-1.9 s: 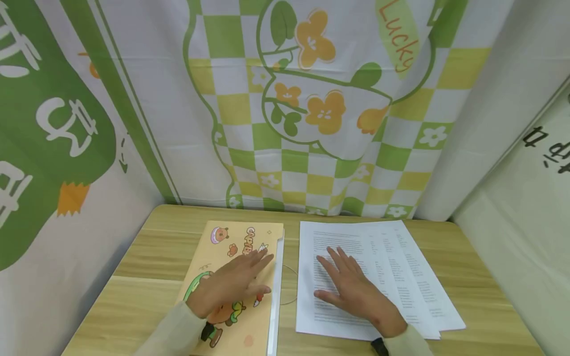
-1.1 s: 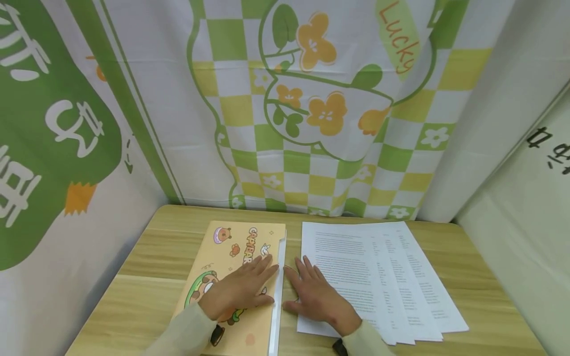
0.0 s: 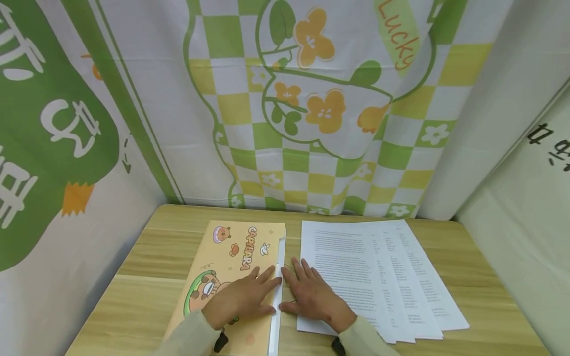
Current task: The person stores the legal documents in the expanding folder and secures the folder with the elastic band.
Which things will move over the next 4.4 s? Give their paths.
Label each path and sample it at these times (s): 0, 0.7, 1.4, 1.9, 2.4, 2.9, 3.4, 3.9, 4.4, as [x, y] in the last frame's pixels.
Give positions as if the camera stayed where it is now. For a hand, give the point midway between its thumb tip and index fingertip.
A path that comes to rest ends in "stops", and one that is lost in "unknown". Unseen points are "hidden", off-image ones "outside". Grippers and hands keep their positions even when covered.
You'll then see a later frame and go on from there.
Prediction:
orange capybara expanding folder: [231, 289] [231, 289] [230, 289] [228, 287] [226, 285] [223, 283] [223, 281] [220, 279] [218, 278]
left hand: [282, 292] [282, 288] [282, 286] [275, 279] [272, 268] [266, 260] [262, 258] [257, 254] [250, 248]

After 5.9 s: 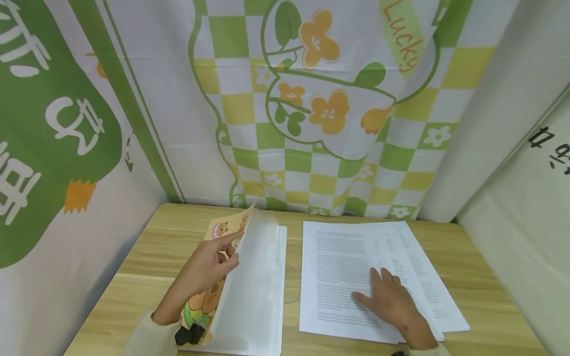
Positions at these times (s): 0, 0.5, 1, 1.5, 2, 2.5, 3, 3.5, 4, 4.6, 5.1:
stapled white printed document: [340, 277] [340, 277] [342, 276] [348, 274] [351, 273] [350, 272] [351, 266] [345, 270] [327, 276] [323, 282] [319, 284]
left hand: [247, 243] [246, 243] [244, 242] [243, 241] [243, 240] [242, 239] [240, 240] [236, 239] stops
right hand: [365, 279] [364, 283] [370, 276] [372, 272] [383, 270] [382, 266] [385, 263] [379, 267] [362, 270] [354, 274] [352, 274]

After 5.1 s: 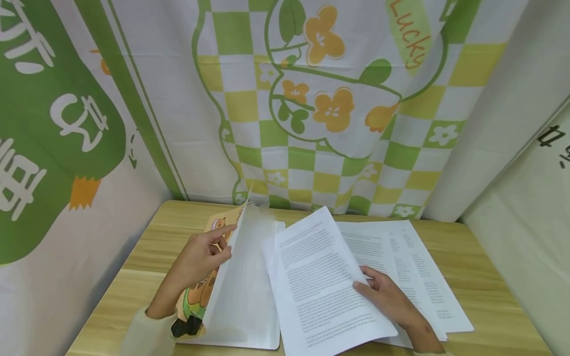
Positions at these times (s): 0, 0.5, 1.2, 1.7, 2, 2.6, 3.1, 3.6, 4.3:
stapled white printed document: [322, 283] [312, 282] [297, 269] [290, 270] [285, 270] [276, 274] [268, 278] [263, 279] [257, 277]
right hand: [355, 273] [344, 270] [331, 260] [323, 261] [317, 265] [306, 270] [299, 272] [303, 273] [295, 272]

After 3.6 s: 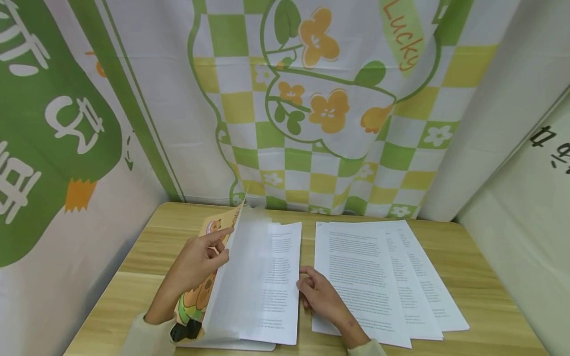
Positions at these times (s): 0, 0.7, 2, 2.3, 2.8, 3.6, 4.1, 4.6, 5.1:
stapled white printed document: [260, 280] [254, 278] [247, 279] stops
left hand: [235, 240] [238, 240] [239, 250] stops
right hand: [300, 273] [292, 273] [279, 275] [277, 276] [274, 277] [272, 279] [272, 278] [283, 276] [328, 275]

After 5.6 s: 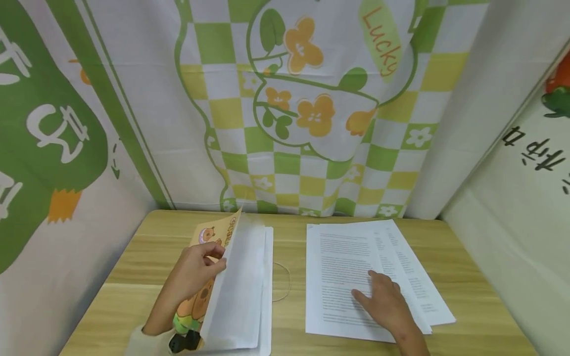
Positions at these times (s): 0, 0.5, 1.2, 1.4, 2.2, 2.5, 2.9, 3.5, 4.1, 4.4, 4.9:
right hand: [365, 280] [370, 284] [372, 285] [372, 285] [376, 282] [378, 282] [376, 281] [376, 280] [376, 280] [374, 282] [373, 284]

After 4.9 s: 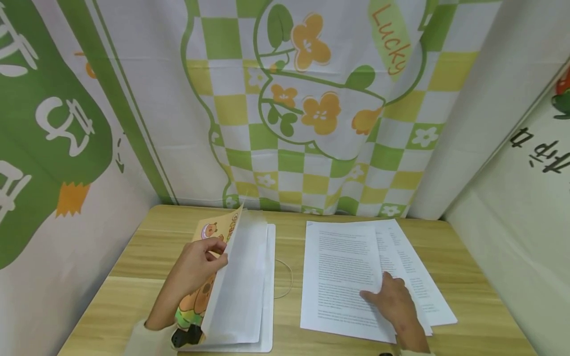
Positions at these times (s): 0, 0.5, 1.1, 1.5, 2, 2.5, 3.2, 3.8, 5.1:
stapled white printed document: [344, 279] [344, 278] [345, 279] [340, 281] [339, 282] [339, 281] [336, 278] [324, 274] [311, 267]
right hand: [375, 284] [373, 281] [378, 278] [375, 278] [375, 283] [378, 279] [371, 275] [358, 270] [348, 264]

